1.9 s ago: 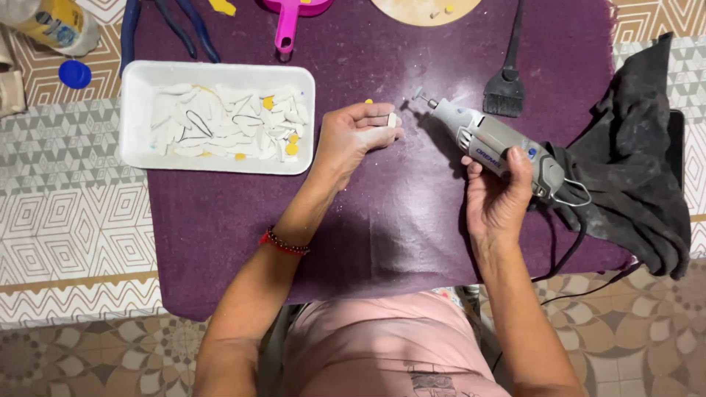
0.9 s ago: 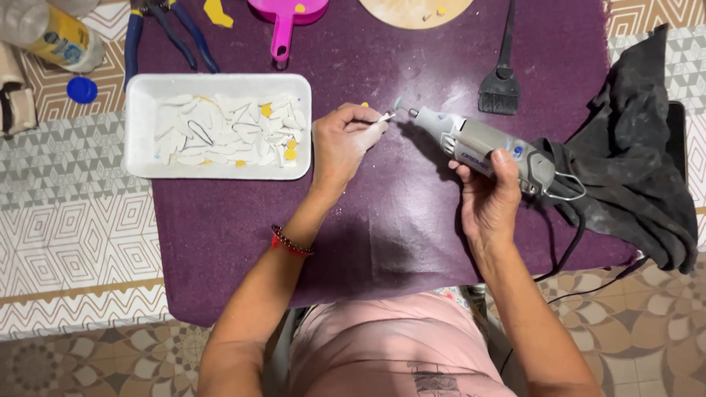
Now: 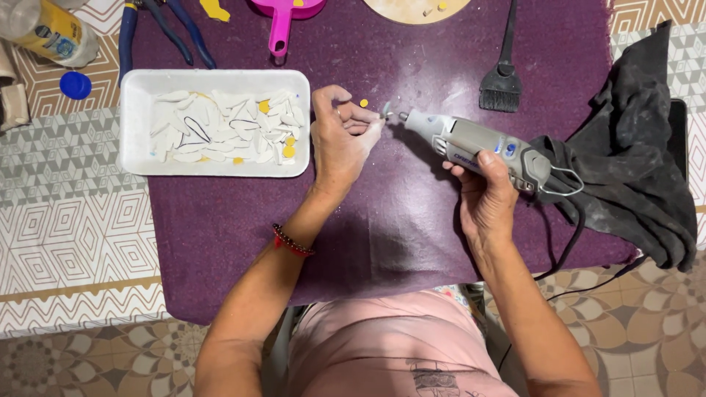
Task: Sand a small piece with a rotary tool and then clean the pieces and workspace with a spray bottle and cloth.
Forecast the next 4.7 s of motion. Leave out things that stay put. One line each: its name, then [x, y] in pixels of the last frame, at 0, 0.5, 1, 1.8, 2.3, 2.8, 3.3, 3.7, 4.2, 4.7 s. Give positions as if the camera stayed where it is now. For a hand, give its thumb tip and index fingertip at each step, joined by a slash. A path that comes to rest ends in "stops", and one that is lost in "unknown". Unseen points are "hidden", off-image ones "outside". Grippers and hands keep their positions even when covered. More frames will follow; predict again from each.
left hand: [378, 121]/[348, 97] [379, 121]/[351, 98] [379, 121]/[352, 101] [381, 115]/[376, 105] [384, 124]/[368, 93] [385, 125]/[379, 112] stops
right hand: [480, 153]/[476, 156] [481, 152]/[478, 156] [480, 153]/[477, 155] [504, 148]/[498, 144] [492, 148]/[490, 148] [485, 153]/[481, 153] [485, 153]/[482, 151] [484, 149]/[482, 153] [480, 153]/[478, 154] [477, 151]/[476, 154]

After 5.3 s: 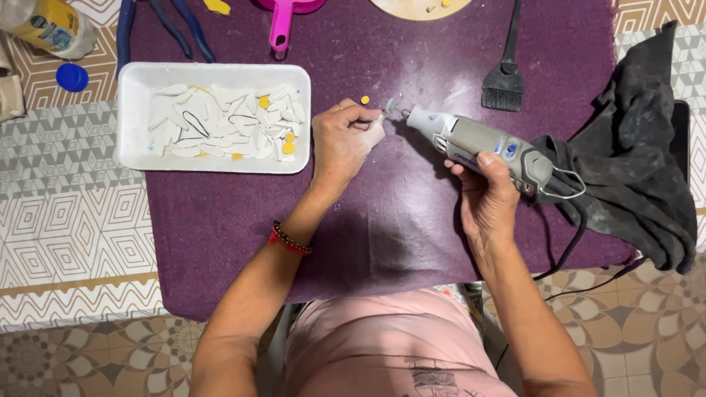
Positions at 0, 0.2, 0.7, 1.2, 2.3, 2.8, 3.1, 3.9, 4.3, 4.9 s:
small white ceramic piece: [381, 117] [382, 112] [384, 111] [382, 113] [379, 115] [384, 110] [383, 111] [387, 109] [382, 108] [365, 96]
left hand: [378, 124]/[381, 114] [378, 120]/[379, 108] [380, 122]/[382, 110] [367, 122]/[355, 69] [361, 122]/[339, 71] [380, 119]/[383, 110] [378, 119]/[381, 108] [380, 116]/[383, 108] [385, 114]/[378, 107] [376, 108]/[370, 82]
right hand: [478, 152]/[476, 156] [482, 151]/[481, 154] [485, 154]/[482, 154] [476, 158]/[473, 156] [476, 160]/[490, 133] [481, 148]/[481, 152] [480, 145]/[479, 152] [481, 147]/[481, 152] [491, 148]/[490, 152] [530, 145]/[512, 137]

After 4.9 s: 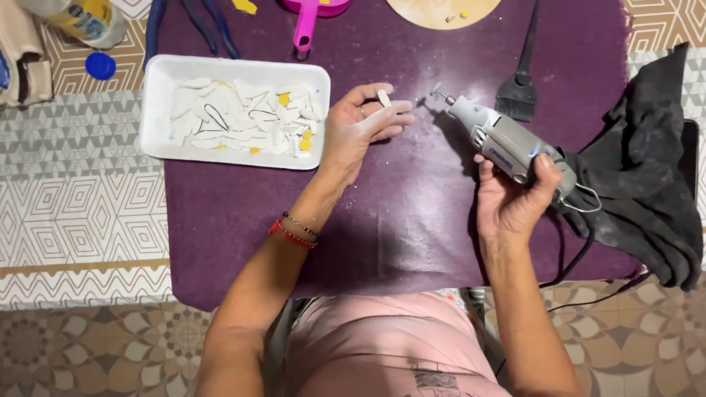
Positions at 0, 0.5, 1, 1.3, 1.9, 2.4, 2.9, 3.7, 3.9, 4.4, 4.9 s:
gray rotary tool: [510, 144] [510, 149] [523, 143] [549, 150] [544, 147] [531, 142] [530, 154] [514, 161] stops
small white ceramic piece: [384, 98] [384, 98] [386, 112] [384, 110] [380, 106] [388, 116] hidden hidden hidden hidden hidden
white foam tray of ceramic pieces: [235, 111] [235, 111] [235, 111] [235, 111] [235, 111] [235, 111] [235, 111] [235, 111] [236, 107] [234, 107] [333, 152]
left hand: [394, 110]/[389, 85] [382, 109]/[387, 82] [387, 111]/[397, 106] [386, 113]/[396, 104] [381, 109]/[386, 101] [390, 120]/[387, 97] [338, 109]/[339, 100] [268, 122]/[269, 104] [228, 122]/[220, 100] [218, 121]/[184, 99] [302, 172]/[307, 151]
right hand: [543, 152]/[525, 144] [546, 162]/[531, 150] [558, 168]/[541, 143] [583, 172]/[568, 158] [567, 164]/[565, 145] [567, 153]/[565, 149] [561, 180]/[547, 183] [282, 141]/[287, 112] [279, 159]/[281, 116] [291, 156]/[272, 143] [392, 203]/[390, 182]

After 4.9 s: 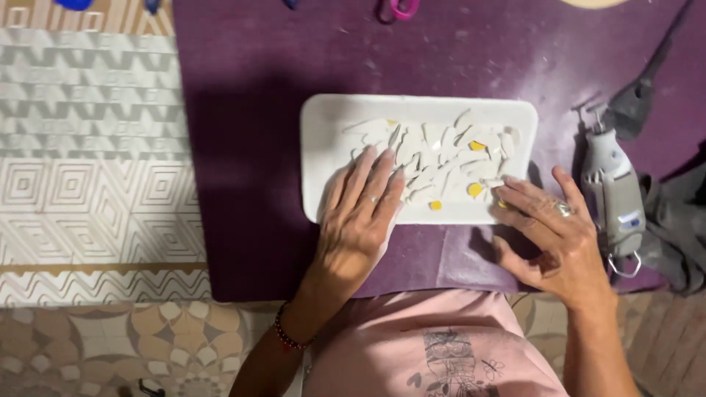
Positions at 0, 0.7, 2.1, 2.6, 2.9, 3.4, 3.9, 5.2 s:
black cloth: [673, 226] [673, 226] [673, 226] [673, 226] [673, 226] [673, 226] [673, 226] outside
left hand: [385, 188]/[402, 171] [383, 162]/[393, 153] [438, 245]/[430, 213] [329, 179]/[335, 176] [345, 186]/[351, 180] [408, 209]/[401, 185] [424, 210]/[425, 154] outside
right hand: [492, 239]/[492, 215] [498, 179]/[501, 169] [456, 181]/[455, 157] [457, 172]/[468, 148] [461, 182]/[484, 158] [407, 240]/[416, 190] [437, 245]/[461, 189] outside

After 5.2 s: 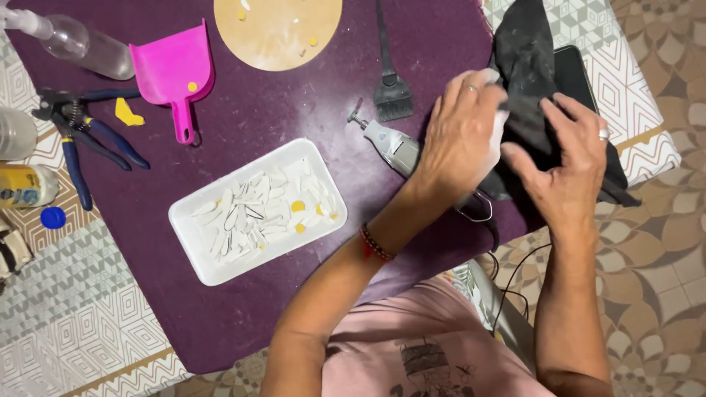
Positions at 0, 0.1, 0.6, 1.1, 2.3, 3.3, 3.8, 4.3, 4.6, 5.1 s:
black cloth: [532, 116] [529, 116] [457, 110] [481, 177] [333, 183] [283, 132] [258, 157] stops
clear spray bottle: [83, 46] [83, 46] [83, 46] [83, 46] hidden hidden hidden hidden [200, 189] [328, 204]
left hand: [502, 113]/[499, 101] [506, 98]/[507, 84] [400, 43]/[410, 66] [402, 73]/[414, 74] [372, 148]/[328, 107] [113, 126]/[103, 110] unknown
right hand: [505, 141]/[543, 101] [524, 140]/[554, 96] [512, 177]/[503, 169] [567, 235]/[552, 224] [333, 193]/[345, 162] [299, 128]/[286, 104] [243, 228]/[241, 219] [258, 216]/[261, 204] [243, 238]/[226, 175] [320, 193]/[336, 152]

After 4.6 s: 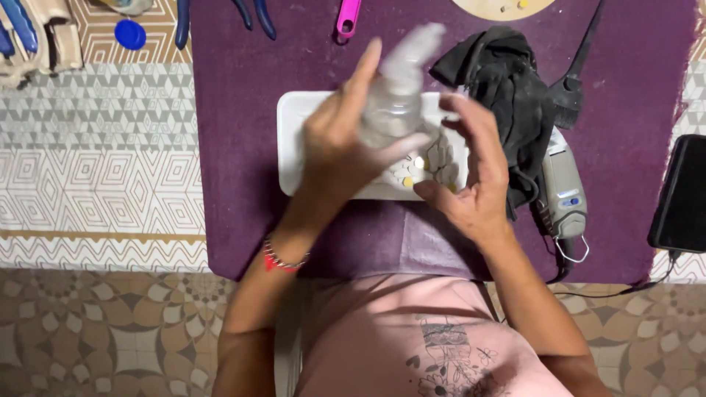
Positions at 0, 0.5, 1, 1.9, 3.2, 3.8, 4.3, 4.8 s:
white foam tray of ceramic pieces: [373, 146] [373, 146] [365, 139] [309, 124] stops
clear spray bottle: [394, 99] [512, 184] [452, 205] [441, 187] [447, 193] [451, 184] stops
white petal piece with black outline: hidden [398, 152] [393, 143] [371, 121] [388, 117] [406, 110] [409, 114] [410, 113]
left hand: [428, 130]/[372, 80] [467, 199]/[477, 169] [373, 145]/[380, 142] [362, 126]/[364, 106] [380, 116]/[378, 102] [394, 119]/[395, 112] [397, 118]/[397, 113] [401, 118]/[401, 115]
right hand: [417, 173]/[456, 102] [522, 168]/[541, 134] [442, 183]/[461, 139] [426, 171]/[428, 133] [426, 184]/[423, 151] [418, 159]/[419, 158] [430, 160]/[430, 154] [426, 161]/[428, 154]

